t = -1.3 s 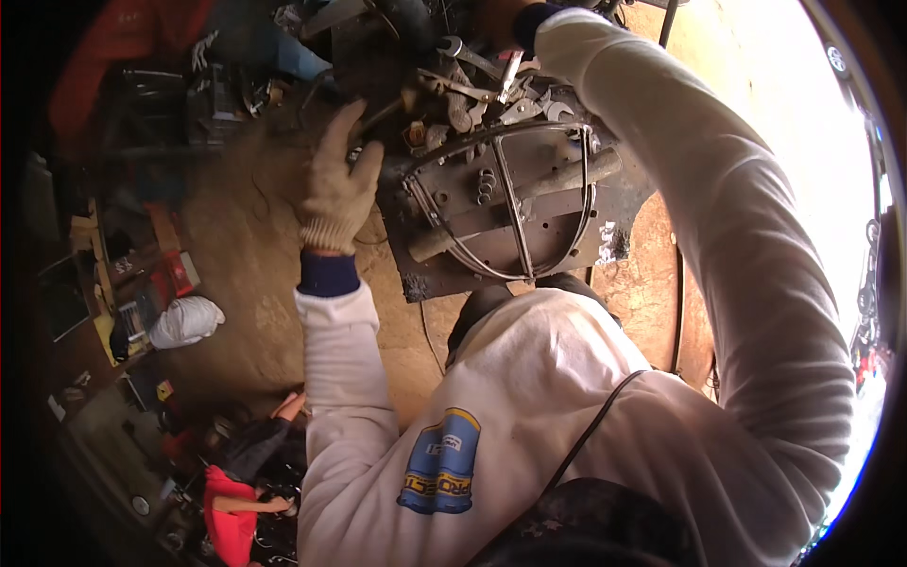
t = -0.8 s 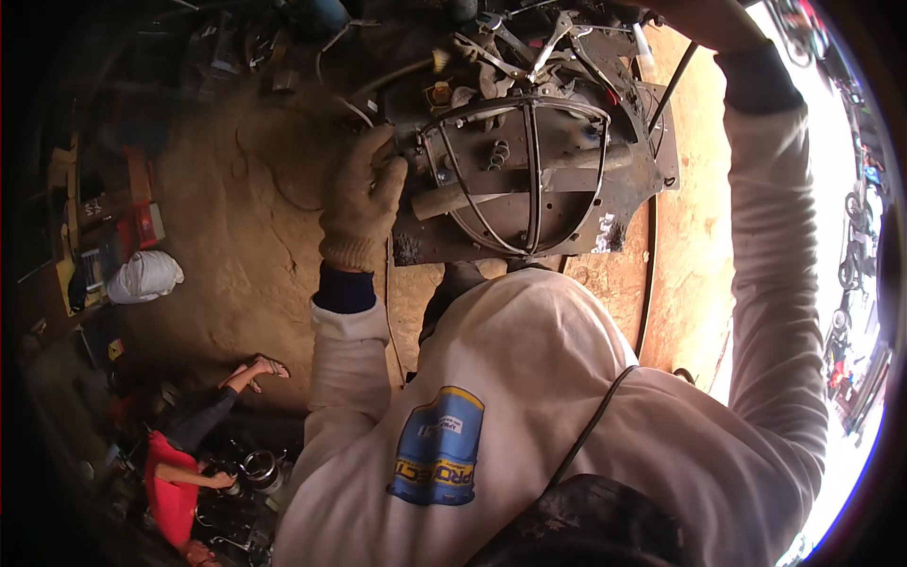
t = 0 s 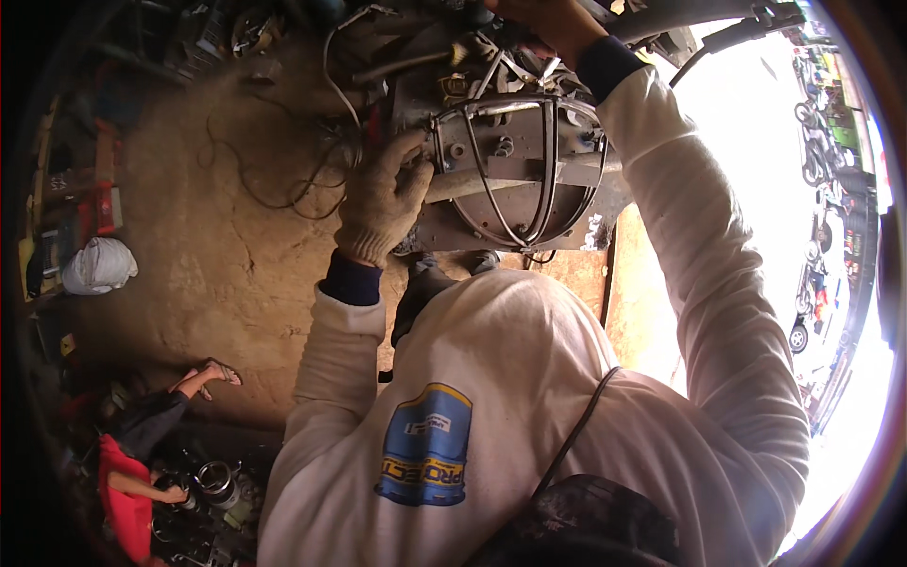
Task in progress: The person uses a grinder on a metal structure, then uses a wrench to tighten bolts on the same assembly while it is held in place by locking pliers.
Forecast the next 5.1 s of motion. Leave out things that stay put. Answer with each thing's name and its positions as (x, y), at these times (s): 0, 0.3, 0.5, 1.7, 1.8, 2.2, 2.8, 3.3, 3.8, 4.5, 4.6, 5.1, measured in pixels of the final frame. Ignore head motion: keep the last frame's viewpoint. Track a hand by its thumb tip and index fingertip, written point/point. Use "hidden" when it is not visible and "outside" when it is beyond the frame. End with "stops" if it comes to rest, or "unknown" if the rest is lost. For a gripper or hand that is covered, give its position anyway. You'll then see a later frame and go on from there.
black-handled wrench: (502, 55) (513, 64) (521, 67) (538, 68) (534, 66) (509, 53) (472, 45) (480, 74) (461, 61) (523, 28) (550, 43) (563, 72)
left hand: (425, 166)/(420, 136) (427, 168)/(422, 139) (437, 169)/(432, 141) (499, 178)/(475, 167) (499, 180)/(475, 169) (498, 180)/(477, 168) (496, 181)/(470, 171) (494, 172)/(476, 158) (492, 171)/(479, 156) (487, 167)/(473, 156) (491, 169)/(480, 156) (457, 133)/(433, 109)
right hand: (507, 30)/(497, 15) (536, 0)/(532, 23) (544, 5)/(544, 33) (584, 15)/(568, 28) (581, 11)/(562, 28) (534, 4)/(523, 16) outside (504, 31)/(492, 22) outside/(462, 4) outside (579, 10)/(562, 5) (550, 182)/(569, 184)

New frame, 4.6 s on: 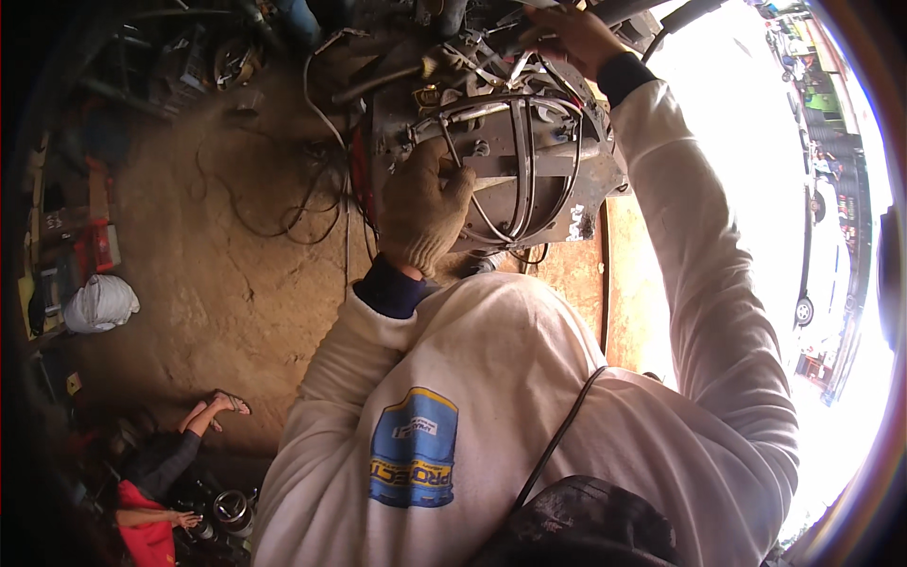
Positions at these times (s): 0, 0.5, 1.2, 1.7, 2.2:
black-handled wrench: (510, 47) (525, 72) stops
left hand: (467, 171)/(455, 161) (431, 142)/(407, 122) (415, 135)/(413, 127) (421, 130)/(413, 113) (406, 206)/(402, 167)
right hand: (533, 11)/(519, 9) (524, 177)/(544, 177) (508, 189)/(525, 198) (511, 194)/(530, 207) (522, 185)/(541, 201)

